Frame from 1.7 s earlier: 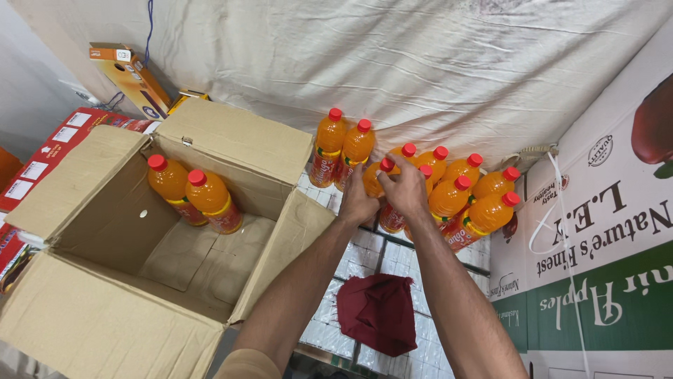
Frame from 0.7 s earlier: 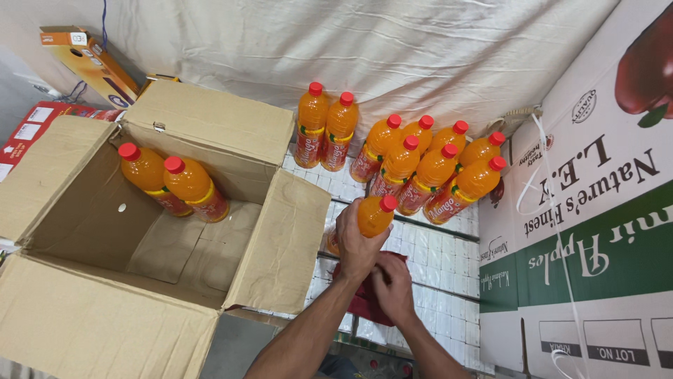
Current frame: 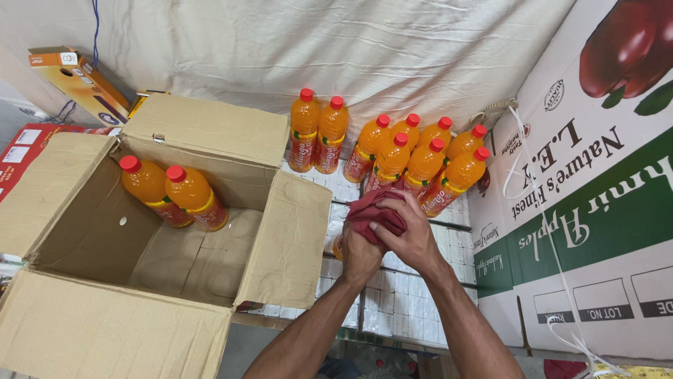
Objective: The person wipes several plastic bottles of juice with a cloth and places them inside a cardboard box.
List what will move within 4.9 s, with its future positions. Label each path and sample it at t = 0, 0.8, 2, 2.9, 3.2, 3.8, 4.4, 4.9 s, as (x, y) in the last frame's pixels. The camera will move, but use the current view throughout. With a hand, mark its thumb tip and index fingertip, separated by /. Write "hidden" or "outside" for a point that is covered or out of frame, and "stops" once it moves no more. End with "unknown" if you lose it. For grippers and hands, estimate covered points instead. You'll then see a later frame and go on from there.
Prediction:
mango juice bottle: (349, 242) (368, 230) (386, 213) (376, 200) (372, 214) (363, 186) (382, 202) (356, 185)
maroon cloth: (375, 214) (408, 200) (410, 234) (394, 237) (381, 191) (386, 244) (403, 151) (398, 251)
left hand: (397, 224)/(378, 201) (412, 228)/(391, 203) (406, 198)/(391, 174) (357, 145)/(367, 142) (351, 178)/(367, 175) (335, 163)/(368, 165) (368, 155)/(385, 160) (323, 155)/(358, 147)
right hand: (373, 227)/(377, 204) (410, 199)/(413, 181) (385, 246)/(400, 222) (367, 251)/(385, 222) (361, 219)/(366, 191) (359, 255)/(371, 230) (386, 188)/(383, 177) (374, 259)/(371, 251)

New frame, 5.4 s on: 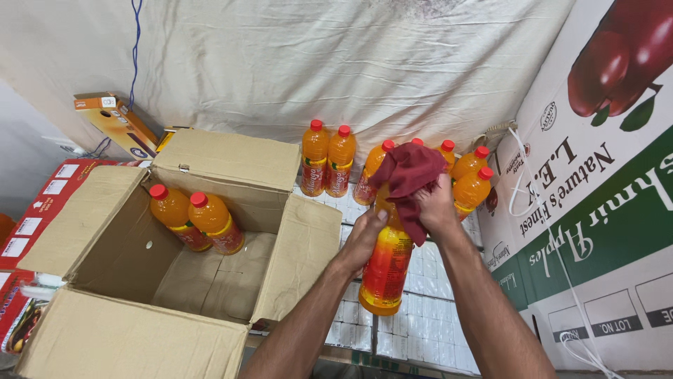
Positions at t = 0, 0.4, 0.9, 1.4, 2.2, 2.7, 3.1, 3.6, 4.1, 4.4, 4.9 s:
mango juice bottle: (389, 244) (388, 252) (358, 208) (371, 212) (273, 131) (229, 196) (238, 222) (244, 240) (236, 229) (244, 224) (244, 224)
maroon cloth: (409, 179) (375, 191) (391, 280) (384, 278) stops
left hand: (387, 206)/(404, 208) (359, 204)/(388, 209) (325, 185)/(372, 183) (345, 181)/(366, 175) (230, 125)/(219, 78) (185, 188)/(187, 140) (219, 192)/(222, 190) (223, 215)/(226, 212) (226, 200)/(226, 201) (261, 185)/(257, 183) (372, 200)/(371, 192)
right hand: (414, 178)/(405, 182) (365, 206)/(370, 205) (377, 288)/(377, 278) (409, 260)/(417, 228) (271, 135)/(277, 93) (195, 205)/(213, 162) (202, 226)/(223, 192) (238, 233)/(247, 219) (218, 214)/(215, 200) (287, 205)/(279, 196) (378, 230)/(376, 220)

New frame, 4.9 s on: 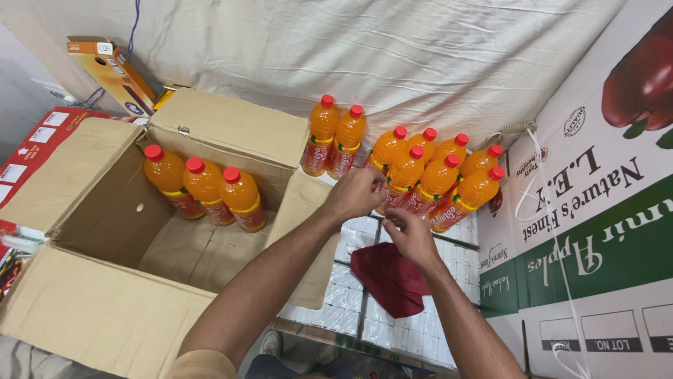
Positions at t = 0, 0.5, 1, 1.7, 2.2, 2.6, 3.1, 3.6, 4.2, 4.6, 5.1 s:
mango juice bottle: (402, 179) (402, 175) (403, 178) (405, 187) (404, 218) (416, 242) (406, 245) (408, 238) (398, 225) (381, 190) (390, 196)
maroon cloth: (390, 278) (386, 271) (405, 239) (441, 234) (426, 191) (429, 205) (441, 199) (440, 193) (406, 193) (380, 242) (411, 162)
left hand: (385, 192)/(384, 183) (407, 189)/(397, 168) (421, 186)/(392, 161) (424, 193)/(397, 170) (426, 217)/(416, 200) (422, 242)/(415, 208) (430, 257)/(428, 210) (437, 250)/(426, 197) (393, 189)/(414, 180) (395, 144)/(374, 146) (370, 148)/(379, 128)
right hand: (385, 223)/(384, 212) (390, 270)/(388, 258) (406, 221)/(405, 215) (446, 229)/(447, 224) (416, 183)/(443, 157) (408, 195)/(411, 178) (432, 187)/(442, 169) (426, 176)/(435, 157) (399, 203)/(387, 179) (378, 250)/(377, 218) (402, 144)/(396, 113)

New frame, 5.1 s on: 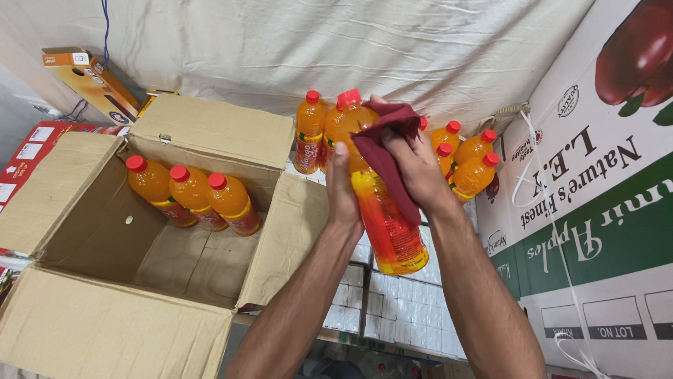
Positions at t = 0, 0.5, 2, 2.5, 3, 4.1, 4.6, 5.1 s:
mango juice bottle: (376, 187) (379, 184) (372, 200) (362, 184) (355, 178) (238, 136) (237, 158) (257, 194)
maroon cloth: (387, 153) (389, 225) (368, 194) (390, 202) (383, 275) (369, 274) stops
left hand: (347, 140)/(358, 118) (360, 142)/(353, 143) (361, 158)/(380, 169) (341, 156)/(366, 160) (340, 153)/(355, 158) (191, 111)/(204, 88) (178, 166)/(188, 114) (230, 207)/(234, 165)
right hand: (380, 134)/(372, 101) (377, 220)/(406, 171) (366, 206)/(380, 156) (388, 197)/(379, 185) (388, 271)/(388, 242) (225, 141)/(235, 104) (211, 180)/(230, 128) (224, 206)/(229, 152)

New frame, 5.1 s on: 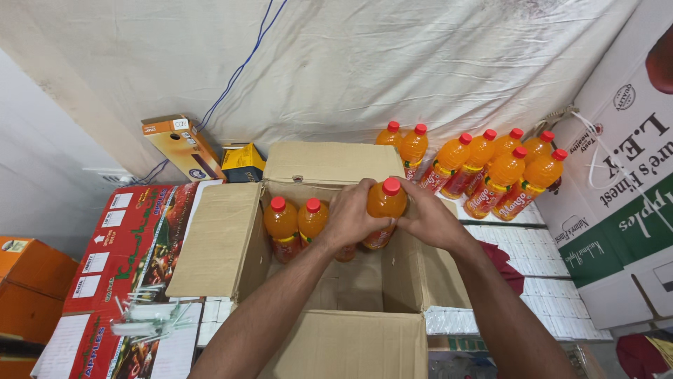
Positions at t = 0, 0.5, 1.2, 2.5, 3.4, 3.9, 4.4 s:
mango juice bottle: (384, 213) (375, 231) (379, 229) (382, 216) stops
mango juice bottle: (388, 139) (388, 139) (388, 139) (398, 145) (395, 150) (449, 143) (512, 183)
left hand: (390, 223)/(378, 187) (375, 240)/(365, 214) (380, 222)/(377, 200) (412, 149)/(396, 139) (406, 133)/(387, 144) (459, 139)/(419, 128) (537, 180)/(487, 164)
right hand: (391, 221)/(385, 175) (388, 238)/(384, 208) (390, 224)/(386, 203) (431, 146)/(424, 138) (394, 148)/(387, 138) (447, 136)/(440, 122) (534, 150)/(522, 142)

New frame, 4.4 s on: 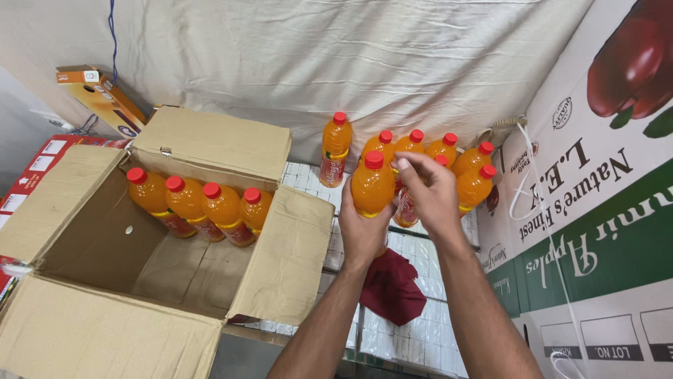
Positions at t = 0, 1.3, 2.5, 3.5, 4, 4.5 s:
mango juice bottle: (372, 200) (376, 255) (380, 262) (379, 255) (384, 265) (364, 232)
maroon cloth: (392, 286) (391, 214) (387, 227) (399, 213) (389, 215) (389, 272)
left hand: (403, 201)/(360, 171) (405, 254)/(384, 217) (376, 226)/(377, 224) (358, 210)/(384, 218) (359, 210)/(387, 233) (355, 198)/(376, 201)
right hand: (400, 164)/(392, 152) (378, 203)/(386, 183) (383, 232)/(371, 232) (392, 211)/(385, 223) (374, 196)/(381, 215) (374, 295)/(385, 283)

